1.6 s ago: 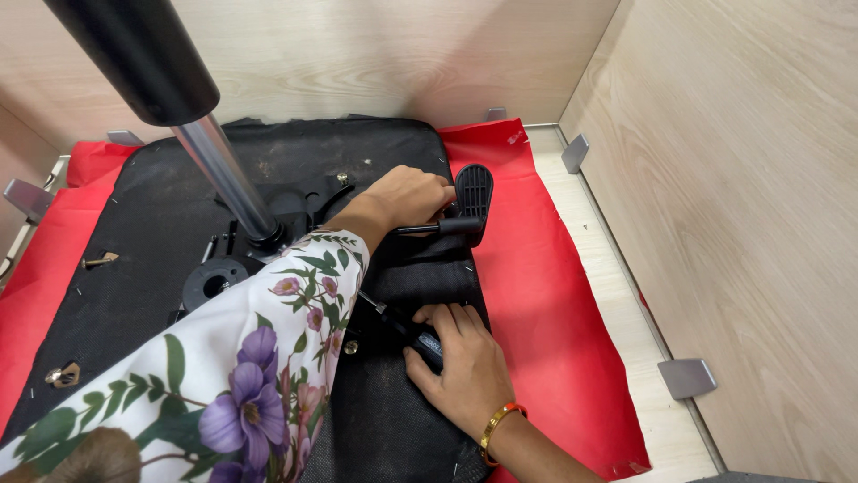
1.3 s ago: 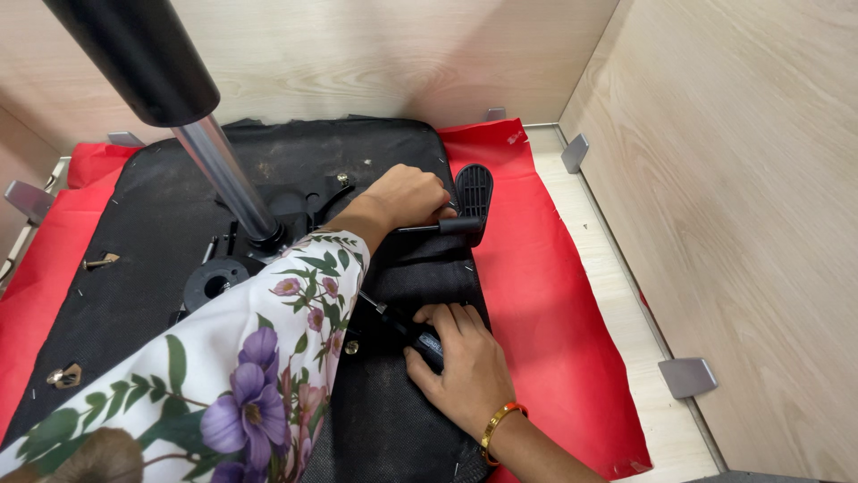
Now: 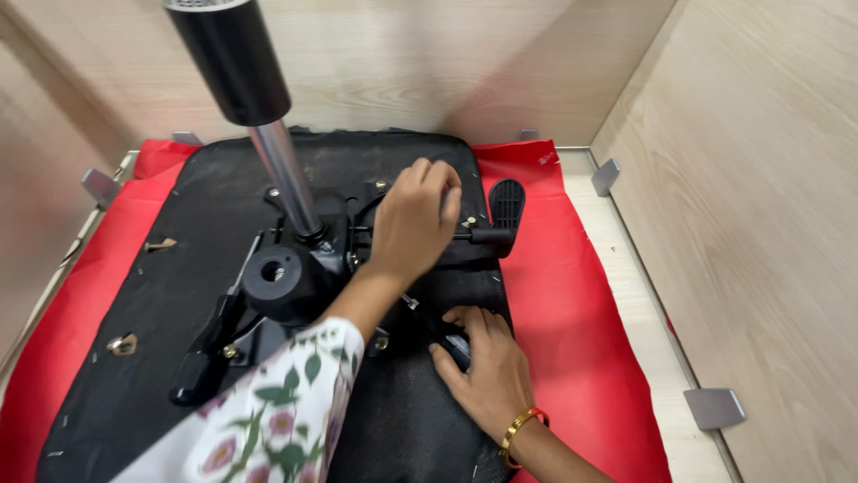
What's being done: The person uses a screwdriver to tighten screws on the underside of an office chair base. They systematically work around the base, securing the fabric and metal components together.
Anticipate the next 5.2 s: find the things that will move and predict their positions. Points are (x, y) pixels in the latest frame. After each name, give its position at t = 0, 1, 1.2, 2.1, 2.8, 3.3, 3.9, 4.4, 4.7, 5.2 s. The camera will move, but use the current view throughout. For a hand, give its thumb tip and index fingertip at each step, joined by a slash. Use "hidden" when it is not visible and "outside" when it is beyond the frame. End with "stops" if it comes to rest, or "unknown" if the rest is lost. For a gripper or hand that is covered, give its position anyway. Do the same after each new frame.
small brass-colored screw: (471, 221) (458, 226) (456, 226) (458, 229) (458, 228) hidden hidden (455, 228) stops
left hand: (455, 193)/(450, 190) (420, 351)/(407, 313) stops
right hand: (436, 345)/(454, 319) (462, 225)/(476, 213) (465, 226)/(467, 219) (470, 225)/(457, 220) (460, 225)/(464, 210) (460, 226)/(461, 211) (461, 226)/(461, 214) (459, 224)/(459, 212) (484, 242)/(460, 228) (474, 221)/(461, 225)

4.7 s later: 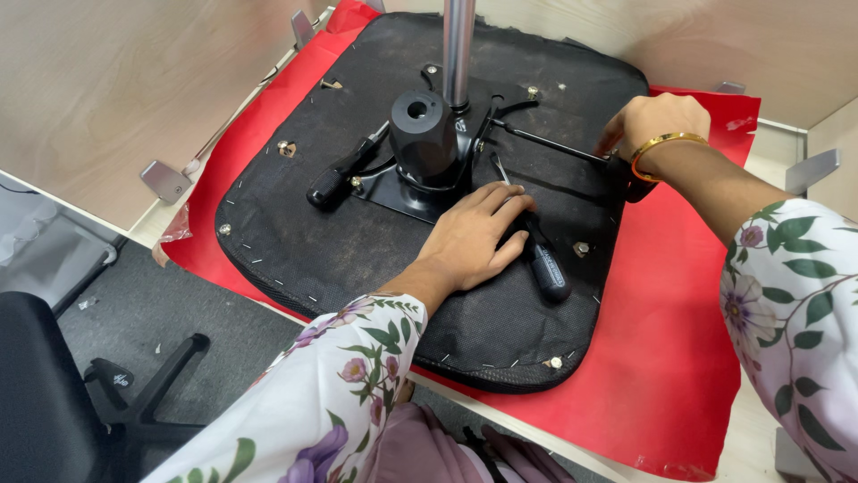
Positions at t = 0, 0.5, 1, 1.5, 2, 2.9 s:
right hand: (628, 179)/(610, 157) (628, 155)/(611, 155) (649, 164)/(653, 152) (586, 254)/(588, 248) (581, 259)/(588, 242) (584, 257)/(581, 255)

